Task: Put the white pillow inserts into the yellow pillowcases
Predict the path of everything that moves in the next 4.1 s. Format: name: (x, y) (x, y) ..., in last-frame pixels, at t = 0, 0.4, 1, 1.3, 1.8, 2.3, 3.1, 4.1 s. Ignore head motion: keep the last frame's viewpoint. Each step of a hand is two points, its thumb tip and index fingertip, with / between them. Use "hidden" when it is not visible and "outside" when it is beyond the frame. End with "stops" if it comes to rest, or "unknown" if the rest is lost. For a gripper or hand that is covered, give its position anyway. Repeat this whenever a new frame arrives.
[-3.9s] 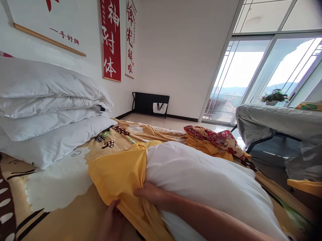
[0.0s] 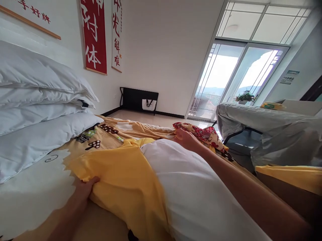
white pillow insert: (194, 191) (186, 189) (193, 197) (199, 204) (198, 205) (198, 207) (227, 175) (225, 171)
yellow pillowcase: (123, 181) (117, 182) (97, 168) (101, 169) (106, 166) (109, 168) (139, 139) (157, 152)
left hand: (100, 175)/(95, 173) (78, 179)/(76, 175) (140, 147)/(143, 142) (132, 142)/(138, 140) (150, 149)/(155, 146) (182, 165)/(177, 167) (196, 159)/(189, 162) (130, 130)/(138, 128)
right hand: (173, 141)/(174, 138) (170, 154)/(172, 155) (171, 172)/(159, 161) (160, 182)/(149, 170) (149, 186)/(146, 186) (156, 176)/(152, 176) (204, 137)/(194, 132) (205, 132)/(192, 128)

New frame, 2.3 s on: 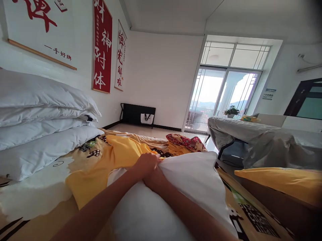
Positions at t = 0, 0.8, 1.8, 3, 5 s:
white pillow insert: (174, 194) (190, 166) (183, 159) (187, 152) (183, 154)
yellow pillowcase: (108, 164) (130, 140) (144, 153) (149, 158) (150, 154)
left hand: (160, 160)/(157, 163) (159, 148)/(158, 152) (125, 135)/(130, 135) (136, 149)/(139, 139) (131, 138)/(132, 144)
right hand: (142, 170)/(139, 170) (172, 139)/(167, 136) (175, 137)/(168, 134) (144, 130)/(147, 137) (137, 148)/(133, 148)

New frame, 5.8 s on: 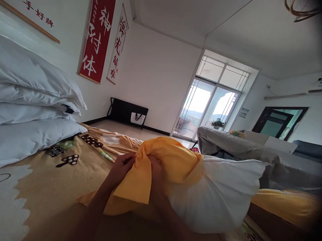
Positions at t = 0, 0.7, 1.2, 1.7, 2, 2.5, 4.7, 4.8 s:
white pillow insert: (216, 191) (225, 196) (232, 198) (238, 199) (239, 201) (233, 198) (246, 208) (243, 208)
yellow pillowcase: (151, 171) (161, 172) (155, 175) (153, 181) (151, 179) (154, 176) (149, 184) (144, 184)
left hand: (139, 158)/(138, 164) (138, 156)/(135, 159) (140, 165)/(142, 160) (132, 166)/(132, 165) (116, 166)/(113, 166) (121, 148)/(118, 151) (118, 156)/(114, 163) (120, 160)/(113, 165)
right hand: (143, 162)/(140, 164) (140, 179)/(145, 188) (142, 170)/(143, 169) (156, 142)/(152, 147) (170, 138)/(166, 142) (132, 179)/(123, 174) (132, 158)/(126, 159) (135, 153)/(130, 155)

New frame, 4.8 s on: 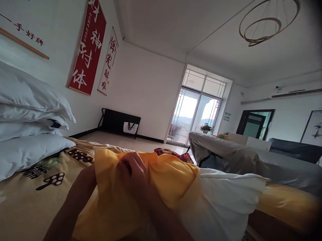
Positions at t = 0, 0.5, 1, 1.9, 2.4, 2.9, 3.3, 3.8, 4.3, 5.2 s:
white pillow insert: (219, 204) (220, 200) (220, 198) (226, 200) (218, 197) (224, 200) (221, 201) (221, 201) (219, 197) (224, 204)
yellow pillowcase: (133, 194) (134, 196) (133, 187) (133, 198) (135, 194) (137, 192) (135, 196) (134, 198) (132, 198) (136, 207)
left hand: (109, 172)/(102, 179) (118, 167)/(112, 172) (113, 169)/(110, 168) (112, 166)/(104, 164) (106, 173)/(112, 165) unknown
right hand: (123, 163)/(119, 166) (120, 160)/(114, 162) (137, 148)/(134, 153) (123, 169)/(118, 163) (133, 164)/(127, 159) (137, 157)/(132, 159) (114, 167)/(109, 162) (119, 162)/(119, 164) (122, 165)/(127, 172) (115, 166)/(115, 175)

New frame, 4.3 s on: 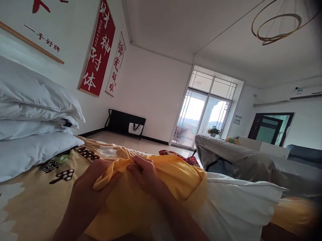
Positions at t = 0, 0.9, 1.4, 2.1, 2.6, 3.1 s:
white pillow insert: (229, 204) (235, 211) (226, 204) (238, 210) (240, 213) (229, 206)
yellow pillowcase: (138, 197) (143, 207) (134, 194) (139, 201) (143, 203) (144, 194)
left hand: (119, 171)/(117, 169) (114, 170)/(115, 171) (102, 161)/(104, 162) (83, 194)/(113, 182) (121, 175)/(123, 178) (114, 158)/(113, 161)
right hand: (129, 165)/(134, 172) (123, 166)/(123, 174) (127, 157)/(125, 160) (131, 163)/(122, 166) (131, 164)/(123, 169) (128, 170)/(120, 168)

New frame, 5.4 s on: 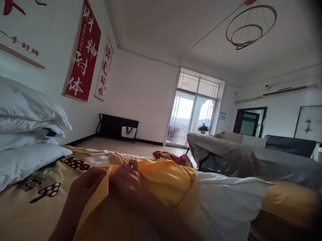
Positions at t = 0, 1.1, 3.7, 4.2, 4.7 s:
white pillow insert: (219, 204) (217, 200) (223, 218) (196, 220) (174, 222)
yellow pillowcase: (141, 197) (129, 200) (128, 193) (121, 191) (90, 175)
left hand: (107, 172)/(105, 175) (105, 173)/(103, 171) (118, 152)/(104, 152) (92, 144)/(99, 130) unknown
right hand: (111, 179)/(111, 184) (135, 167)/(129, 162) (151, 147)/(149, 148) unknown

